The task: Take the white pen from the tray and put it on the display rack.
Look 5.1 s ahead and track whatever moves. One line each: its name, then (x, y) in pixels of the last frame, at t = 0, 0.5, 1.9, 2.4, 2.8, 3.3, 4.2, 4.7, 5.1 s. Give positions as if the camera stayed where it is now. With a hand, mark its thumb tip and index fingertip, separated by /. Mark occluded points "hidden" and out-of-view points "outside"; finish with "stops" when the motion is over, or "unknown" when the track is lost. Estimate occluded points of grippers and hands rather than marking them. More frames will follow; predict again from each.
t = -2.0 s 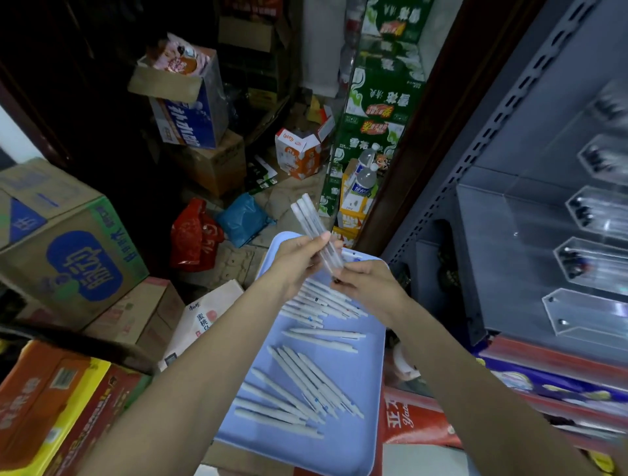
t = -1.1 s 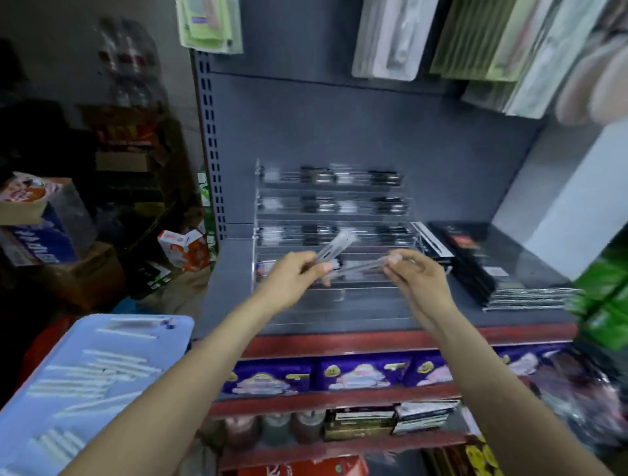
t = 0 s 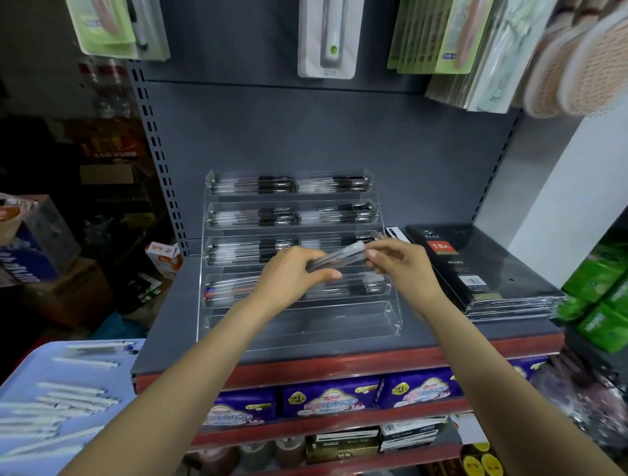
bunch of translucent pens: (339, 257) (326, 263) (359, 281) stops
pair of translucent pens: (103, 349) (103, 349) (103, 349) (103, 349) (103, 349) (103, 349) (103, 349) (98, 360) (36, 338)
left hand: (343, 270)/(337, 267) (326, 273)/(323, 275) (339, 282)/(346, 278) (340, 280)/(346, 276) (234, 271)/(243, 261) (24, 344)/(40, 340) (45, 378)/(62, 353) (32, 385)/(53, 369) (41, 341)/(42, 351)
right hand: (370, 253)/(362, 246) (385, 271)/(392, 252) (387, 283)/(383, 265) (389, 275)/(390, 256) (266, 264)/(260, 251) (60, 347)/(66, 334) (117, 363)/(130, 341) (114, 360)/(128, 351) (56, 364)/(56, 373)

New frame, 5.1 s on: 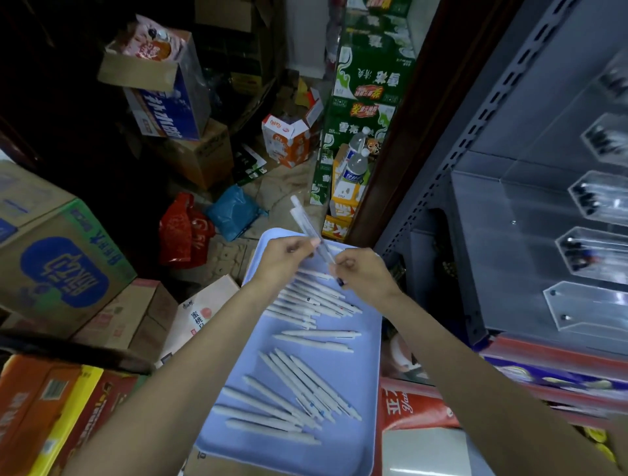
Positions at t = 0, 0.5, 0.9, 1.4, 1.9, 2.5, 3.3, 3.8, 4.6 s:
pair of translucent pens: (314, 236) (626, 227) outside outside outside outside outside hidden hidden
left hand: (318, 240)/(320, 251) (578, 246)/(581, 275) outside outside outside outside (582, 270)/(578, 258) (289, 286)/(294, 272) (283, 274)/(287, 257)
right hand: (331, 267)/(333, 277) outside outside outside outside outside outside/(624, 250) (343, 295)/(348, 265) (314, 282)/(323, 272)

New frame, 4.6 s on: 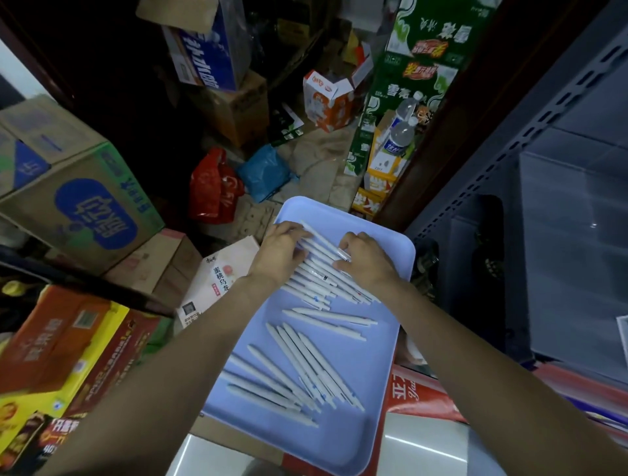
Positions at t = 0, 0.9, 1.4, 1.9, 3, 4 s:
bunch of white pens: (325, 242) (331, 239) (367, 191) outside outside outside
left hand: (302, 247)/(308, 231) (312, 225)/(306, 230) (378, 203)/(384, 213) outside/(613, 283) outside outside
right hand: (334, 261)/(344, 251) (341, 258)/(344, 263) (384, 236)/(399, 242) outside outside outside

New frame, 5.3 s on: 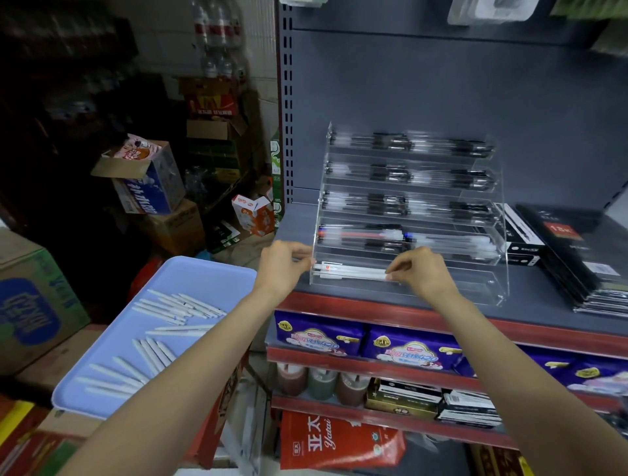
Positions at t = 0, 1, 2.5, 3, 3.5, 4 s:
pair of white pens: (195, 305) (159, 300) (227, 253) (326, 237) (339, 228) (350, 255)
left hand: (312, 257)/(310, 247) (148, 313)/(156, 298) (234, 250)/(222, 265) (294, 228)/(301, 229) (323, 236)/(328, 232) (335, 255)/(343, 253)
right hand: (390, 276)/(387, 275) (185, 310)/(191, 303) (238, 234)/(241, 224) (391, 243)/(388, 238) (391, 266)/(388, 266) (385, 252)/(382, 239)

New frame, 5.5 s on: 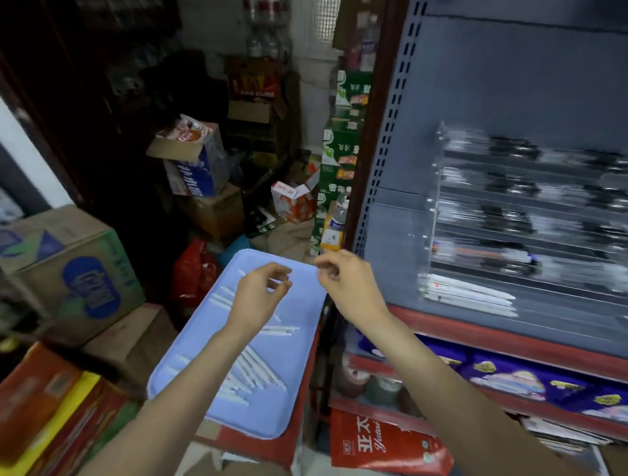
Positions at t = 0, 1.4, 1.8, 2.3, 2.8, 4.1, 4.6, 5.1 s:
pair of white pens: hidden (263, 285) (297, 233) (436, 256) (431, 248) (444, 282) (465, 286) (465, 286)
left hand: (289, 279)/(291, 271) (246, 279)/(247, 279) (299, 241)/(294, 261) (425, 255)/(415, 269) (434, 259)/(441, 242) (428, 281)/(421, 258) (331, 285)/(329, 276) (201, 312)/(215, 293)
right hand: (322, 269)/(311, 260) (260, 299)/(273, 307) (308, 256)/(315, 247) (489, 259)/(492, 257) (501, 289)/(502, 289) (496, 295)/(488, 294) (375, 285)/(363, 279) (246, 307)/(256, 296)

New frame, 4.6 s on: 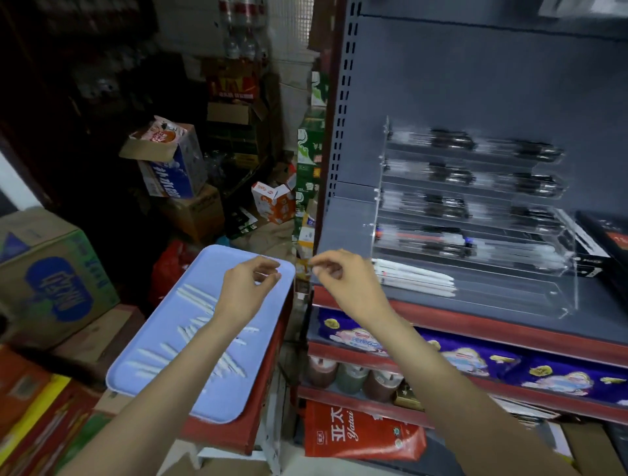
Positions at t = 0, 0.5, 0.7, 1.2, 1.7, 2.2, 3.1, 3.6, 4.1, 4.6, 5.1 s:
pair of white pens: (201, 295) (201, 295) (201, 295) (200, 295) (222, 236) (387, 263) (393, 251) (411, 263) (408, 269) (392, 268) (392, 268)
left hand: (279, 271)/(278, 264) (161, 306)/(178, 287) (164, 309)/(182, 286) (171, 294)/(183, 288) (228, 242)/(230, 249) (380, 268)/(370, 277) (379, 256)/(381, 250) (374, 249)/(371, 232) (367, 256)/(362, 243) (354, 260)/(356, 250) (183, 305)/(193, 298)
right hand: (317, 269)/(306, 263) (207, 300)/(218, 289) (204, 309)/(215, 293) (213, 297)/(216, 301) (229, 260)/(224, 269) (406, 257)/(404, 256) (435, 270)/(430, 267) (443, 262)/(438, 259) (440, 274)/(439, 270) (385, 267)/(384, 263) (236, 310)/(234, 303)

